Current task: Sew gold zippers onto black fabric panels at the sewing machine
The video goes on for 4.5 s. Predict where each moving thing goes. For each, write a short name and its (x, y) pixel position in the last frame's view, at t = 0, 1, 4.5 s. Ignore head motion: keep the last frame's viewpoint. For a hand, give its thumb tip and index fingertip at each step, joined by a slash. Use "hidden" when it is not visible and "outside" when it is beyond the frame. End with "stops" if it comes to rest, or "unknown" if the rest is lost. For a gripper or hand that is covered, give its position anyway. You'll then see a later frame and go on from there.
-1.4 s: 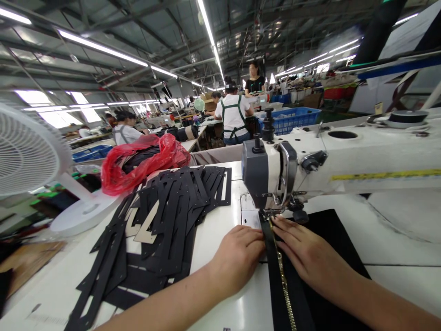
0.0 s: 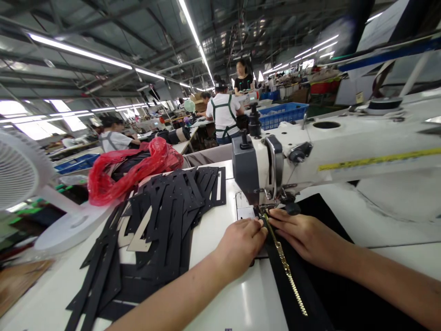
black fabric panel with gold zipper: (314, 274) (314, 246) (305, 234)
left hand: (266, 236)/(267, 233) (275, 275)/(276, 268) (267, 244)/(274, 238)
right hand: (281, 230)/(266, 223) (297, 277)/(286, 272) unknown

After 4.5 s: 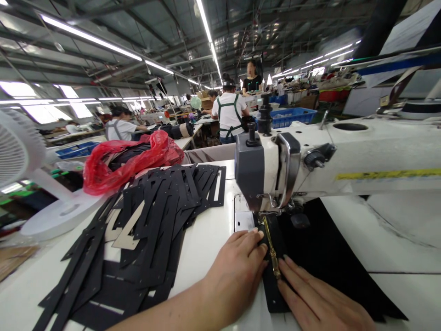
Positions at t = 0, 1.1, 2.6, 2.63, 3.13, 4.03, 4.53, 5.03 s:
black fabric panel with gold zipper: (310, 250) (305, 233) (287, 254) (287, 253) (287, 247) (302, 237) (302, 235) (299, 223)
left hand: (266, 256)/(273, 250) (264, 251)/(269, 247) (270, 260)/(269, 240) (269, 260)/(269, 240) (267, 256)/(269, 241) (267, 271)/(271, 258) (268, 264)/(272, 256) (264, 247)/(269, 244)

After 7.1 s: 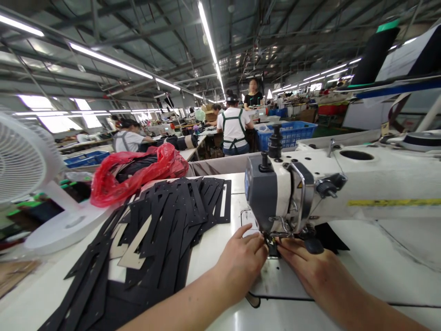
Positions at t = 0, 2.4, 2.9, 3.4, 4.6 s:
black fabric panel with gold zipper: (317, 234) (333, 287) (326, 273) (324, 284) (327, 295)
left hand: (267, 252)/(267, 253) outside outside (277, 279)/(280, 270) (273, 270)/(277, 258)

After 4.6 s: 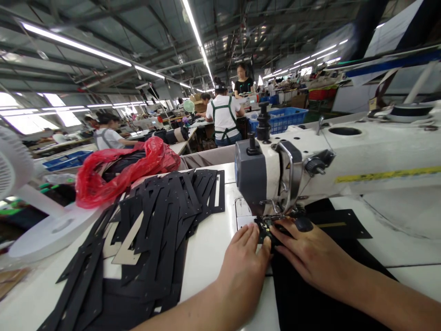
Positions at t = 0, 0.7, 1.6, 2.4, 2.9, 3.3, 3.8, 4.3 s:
black fabric panel with gold zipper: (317, 267) (315, 251) (317, 250) (319, 243) (333, 261) outside outside outside
left hand: (267, 250)/(271, 239) (270, 246)/(272, 237) (267, 243)/(270, 232) (269, 245)/(271, 233) (275, 263)/(277, 256) (299, 330)/(307, 327) outside/(343, 330) (283, 306)/(279, 274)
right hand: (282, 241)/(270, 231) (284, 237)/(272, 231) (282, 232)/(269, 225) (282, 232)/(269, 224) (287, 260)/(287, 230) outside/(382, 284) outside/(402, 322) outside

